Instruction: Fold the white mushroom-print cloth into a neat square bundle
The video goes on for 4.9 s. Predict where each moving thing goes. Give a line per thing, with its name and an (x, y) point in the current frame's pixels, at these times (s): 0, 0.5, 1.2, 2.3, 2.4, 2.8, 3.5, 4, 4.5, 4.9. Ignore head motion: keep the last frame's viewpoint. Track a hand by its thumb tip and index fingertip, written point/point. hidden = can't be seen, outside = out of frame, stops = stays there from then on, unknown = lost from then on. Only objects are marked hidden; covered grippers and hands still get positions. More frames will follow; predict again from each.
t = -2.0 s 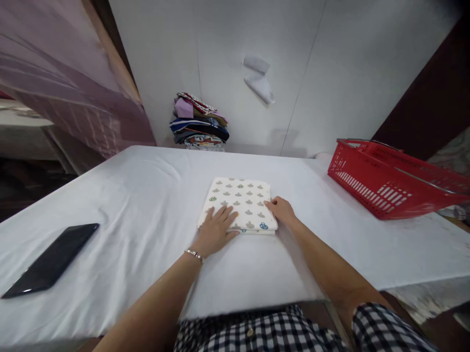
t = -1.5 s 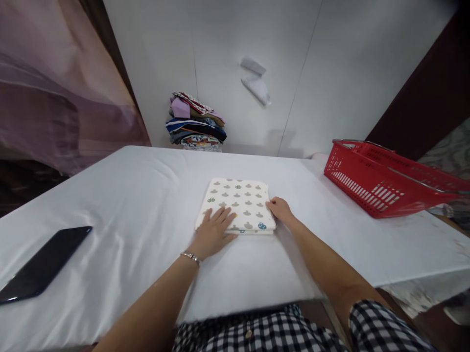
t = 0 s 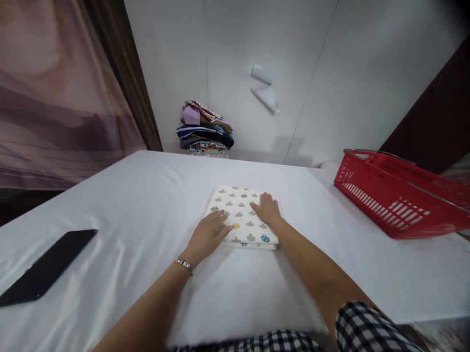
left hand: (230, 227)/(230, 217) (223, 217)/(218, 205) (223, 219)/(220, 206) unknown
right hand: (252, 203)/(261, 195) (244, 219)/(249, 205) (246, 200)/(253, 191) (245, 200)/(252, 192) (240, 210)/(245, 197) unknown

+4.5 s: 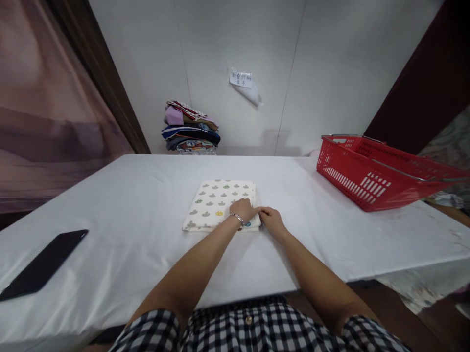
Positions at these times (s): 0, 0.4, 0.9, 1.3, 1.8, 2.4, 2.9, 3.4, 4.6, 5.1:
left hand: (258, 209)/(250, 210) (248, 209)/(248, 212) (249, 208)/(248, 211) (252, 201)/(251, 205) (253, 207)/(256, 200) (253, 207)/(254, 198) (252, 208)/(255, 199) (253, 208)/(256, 200) (214, 207)/(217, 200) unknown
right hand: (261, 212)/(256, 211) (261, 209)/(257, 210) (254, 206)/(256, 209) (259, 207)/(259, 209) (259, 206)/(260, 208) (256, 202)/(258, 205) (256, 200)/(258, 203) (255, 195)/(256, 201) (232, 214)/(236, 201) (235, 192)/(242, 184)

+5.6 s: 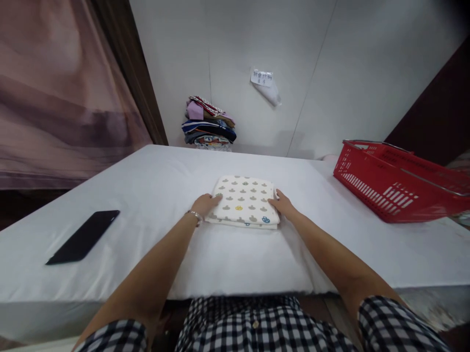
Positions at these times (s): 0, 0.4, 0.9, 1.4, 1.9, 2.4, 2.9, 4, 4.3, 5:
white mushroom-print folded cloth: (244, 200) (238, 198) (237, 198) (247, 197) (257, 195) stops
right hand: (269, 200)/(275, 190) (263, 204)/(266, 193) (261, 187)/(263, 181) (268, 196)/(269, 197) (287, 197)/(285, 200) (269, 207)/(267, 201) (244, 221)/(241, 203) (240, 216)/(236, 206) (244, 217)/(243, 201) (280, 206)/(276, 205)

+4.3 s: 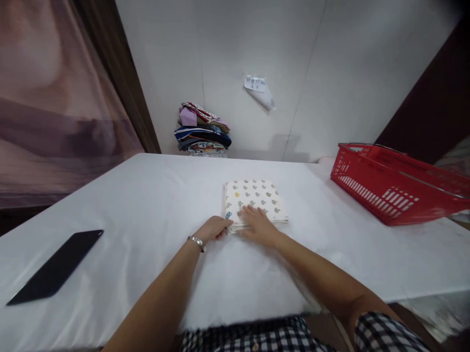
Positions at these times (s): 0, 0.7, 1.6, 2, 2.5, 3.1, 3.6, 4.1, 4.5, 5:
left hand: (234, 222)/(226, 231) (238, 216)/(234, 214) (247, 221)/(247, 225) (249, 222)/(247, 225) (247, 221)/(248, 222) (242, 225)/(249, 225) (248, 223)/(249, 225) (247, 222)/(250, 224) (244, 224)/(248, 227) (243, 225)/(249, 228)
right hand: (243, 229)/(241, 211) (280, 216)/(276, 214) (273, 222)/(269, 224) (273, 220)/(268, 221) (274, 219)/(269, 220) (277, 222)/(267, 222) stops

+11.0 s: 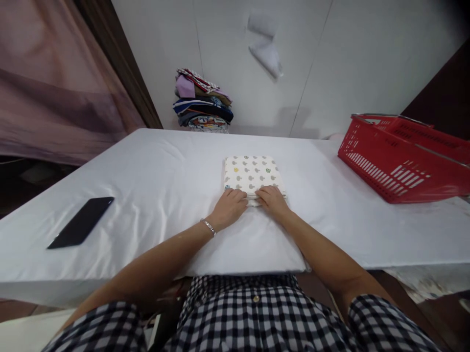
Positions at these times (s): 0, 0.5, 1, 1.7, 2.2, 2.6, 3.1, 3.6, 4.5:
left hand: (246, 205)/(247, 205) (243, 199)/(245, 201) (244, 197)/(244, 200) (243, 198)/(244, 199) (242, 201)/(242, 202) (241, 200)/(240, 203) (240, 198)/(241, 199) (240, 198)/(241, 200) (238, 190)/(238, 190)
right hand: (257, 198)/(255, 196) (257, 198)/(254, 195) (257, 198)/(255, 195) (258, 198)/(254, 194) (258, 198)/(255, 194) (257, 199)/(254, 197) (260, 201)/(256, 195) (275, 199)/(269, 193) (276, 186)/(271, 185)

